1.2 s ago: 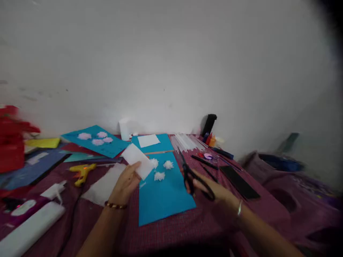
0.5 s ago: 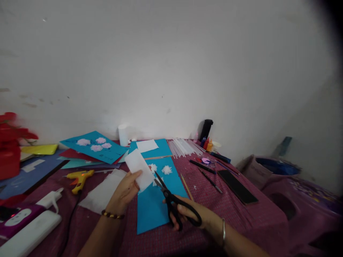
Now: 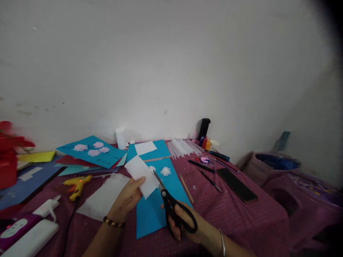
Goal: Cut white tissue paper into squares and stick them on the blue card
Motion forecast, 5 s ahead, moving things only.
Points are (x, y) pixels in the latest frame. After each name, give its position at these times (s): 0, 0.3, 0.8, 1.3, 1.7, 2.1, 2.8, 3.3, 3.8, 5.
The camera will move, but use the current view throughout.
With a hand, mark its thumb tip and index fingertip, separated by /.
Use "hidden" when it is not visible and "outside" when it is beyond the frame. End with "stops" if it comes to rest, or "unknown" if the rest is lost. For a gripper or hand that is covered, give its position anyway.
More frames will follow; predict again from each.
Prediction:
folded white tissue paper: (141, 176) (143, 176) (142, 176) (151, 183) (152, 180) (155, 185) (151, 184) (151, 188) (155, 192) (151, 219)
left hand: (147, 176)/(148, 167) (149, 178)/(150, 169) (149, 177)/(150, 168) (158, 186)/(162, 184) (158, 185)/(161, 182) (159, 192)/(162, 186) (156, 190)/(160, 183) (153, 197)/(157, 187) (161, 206)/(164, 193) (153, 220)/(154, 214)
right hand: (176, 205)/(163, 209) (179, 206)/(162, 212) (180, 212)/(164, 219) (176, 204)/(161, 210) (175, 206)/(163, 209) (177, 206)/(165, 209) (179, 210)/(166, 214) (181, 208)/(168, 223) (178, 207)/(163, 212) unknown

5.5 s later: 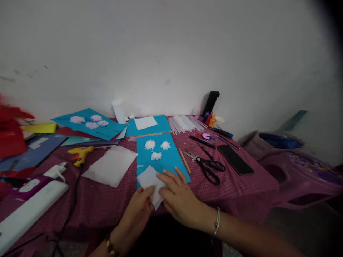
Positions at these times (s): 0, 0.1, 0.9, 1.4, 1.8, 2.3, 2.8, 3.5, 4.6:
folded white tissue paper: (152, 185) (153, 185) (162, 172) (160, 178) (163, 184) stops
white tissue paper rectangle: hidden hidden hidden hidden hidden hidden hidden (165, 171) (178, 164)
left hand: (155, 186)/(158, 183) (153, 194)/(157, 194) (158, 178)/(160, 180) (150, 188)/(152, 190) (154, 196)/(157, 187) (155, 188)/(153, 193) (154, 187)/(152, 189) (153, 183)/(152, 177) (150, 196)/(153, 194)
right hand: (168, 199)/(157, 196) (173, 193)/(165, 195) (175, 179)/(171, 179) (177, 183)/(175, 183) (190, 189)/(179, 176) (183, 194)/(178, 190) (180, 193)/(179, 191) (182, 164)/(181, 167) (176, 187)/(175, 189)

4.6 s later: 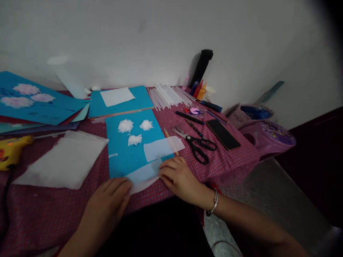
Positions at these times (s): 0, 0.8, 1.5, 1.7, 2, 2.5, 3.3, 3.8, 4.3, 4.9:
black-handled scissors: (192, 141) (192, 141) (192, 141) (192, 141) (192, 141) (192, 141) (192, 141) (192, 141) (196, 143) (151, 172)
folded white tissue paper: (144, 176) (137, 174) (139, 173) (138, 172) (137, 172) (147, 169) (151, 173) (133, 164) (94, 129) (95, 125)
left hand: (129, 192)/(133, 187) (118, 189)/(121, 185) (121, 181)/(114, 189) (122, 179)/(114, 187) (120, 178)/(118, 173) (134, 171)/(136, 175) (133, 175)/(136, 182) (141, 165)/(136, 167) (105, 131)/(99, 129) (93, 130)/(89, 127)
right hand: (161, 176)/(159, 178) (160, 169)/(160, 172) (160, 167)/(156, 159) (159, 167)/(156, 158) (159, 165)/(156, 158) (160, 165)/(155, 166) (157, 173)/(153, 156) (190, 151)/(185, 140) (203, 152)/(198, 139) (165, 189)/(149, 172)

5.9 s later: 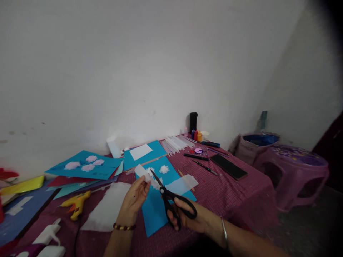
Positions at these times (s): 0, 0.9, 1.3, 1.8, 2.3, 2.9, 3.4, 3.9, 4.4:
black-handled scissors: (166, 194) (166, 195) (166, 193) (166, 193) (165, 190) (172, 184) (188, 176) (173, 200) (181, 197)
folded white tissue paper: (147, 176) (151, 179) (150, 177) (154, 181) (154, 180) (152, 181) (123, 172) (121, 192) (129, 183)
left hand: (145, 178)/(142, 176) (155, 181)/(153, 183) (156, 182)/(154, 186) (160, 184)/(159, 189) (165, 187)/(163, 192) (155, 185)/(156, 185) (125, 173)/(125, 178) (129, 190)/(125, 194) (130, 184)/(129, 186)
right hand: (176, 199)/(166, 202) (176, 197)/(165, 205) (176, 198)/(165, 204) (175, 195)/(165, 202) (173, 194)/(166, 201) (179, 189)/(171, 192) (192, 180)/(186, 182) (181, 202)/(176, 209) (190, 203)/(186, 210)

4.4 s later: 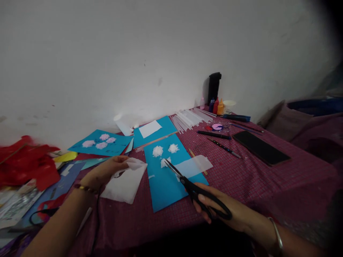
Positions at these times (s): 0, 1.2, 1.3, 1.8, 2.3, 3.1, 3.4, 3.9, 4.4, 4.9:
black-handled scissors: (188, 185) (162, 147) (162, 148) (168, 148) (170, 138) (167, 136) (168, 136) (169, 137) (167, 136) (166, 138)
folded white tissue paper: (132, 165) (132, 143) (131, 147) (131, 148) (146, 135) (150, 136) (151, 134) (143, 138) (146, 136) (151, 141)
left hand: (132, 167)/(133, 168) (131, 143)/(132, 148) (129, 144)/(129, 150) (132, 148)/(133, 149) (149, 134)/(151, 134) (150, 133)/(151, 136) (151, 132)/(146, 125) (145, 133)/(144, 135) (148, 128)/(146, 131) (153, 133)/(150, 133)
right hand: (198, 197)/(193, 200) (165, 148)/(163, 154) (165, 149)/(163, 155) (171, 150)/(169, 155) (174, 137)/(173, 146) (170, 135)/(169, 145) (170, 136)/(172, 145) (171, 137)/(172, 145) (171, 135)/(170, 145) (167, 138)/(167, 146)

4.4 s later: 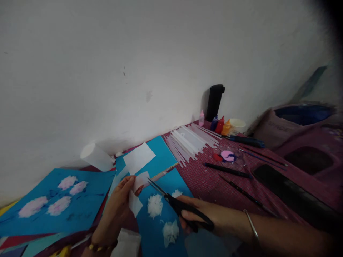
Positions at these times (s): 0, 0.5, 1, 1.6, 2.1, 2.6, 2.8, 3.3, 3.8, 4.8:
black-handled scissors: (173, 202) (171, 204) (168, 197) (168, 190) (167, 188) (168, 192) (167, 192) (166, 191) (166, 190) (171, 179)
folded white tissue paper: (136, 193) (144, 199) (147, 190) (150, 184) (142, 187) (143, 186) (144, 187) (143, 189) (146, 186) (141, 183)
left hand: (138, 177)/(134, 179) (146, 186)/(140, 179) (149, 180)/(143, 170) (151, 178)/(149, 171) (149, 179)/(145, 185) (150, 176)/(147, 184) (151, 177)/(149, 184) (150, 180)/(150, 183) (154, 177)/(153, 182) (150, 175)/(146, 182)
right hand: (184, 214)/(177, 214) (176, 220)/(172, 213) (174, 205)/(171, 207) (170, 200)/(172, 201) (172, 194)/(173, 199) (174, 198)/(174, 203) (170, 198)/(173, 201) (170, 197)/(173, 201) (169, 196)/(173, 199) (178, 179)/(176, 191)

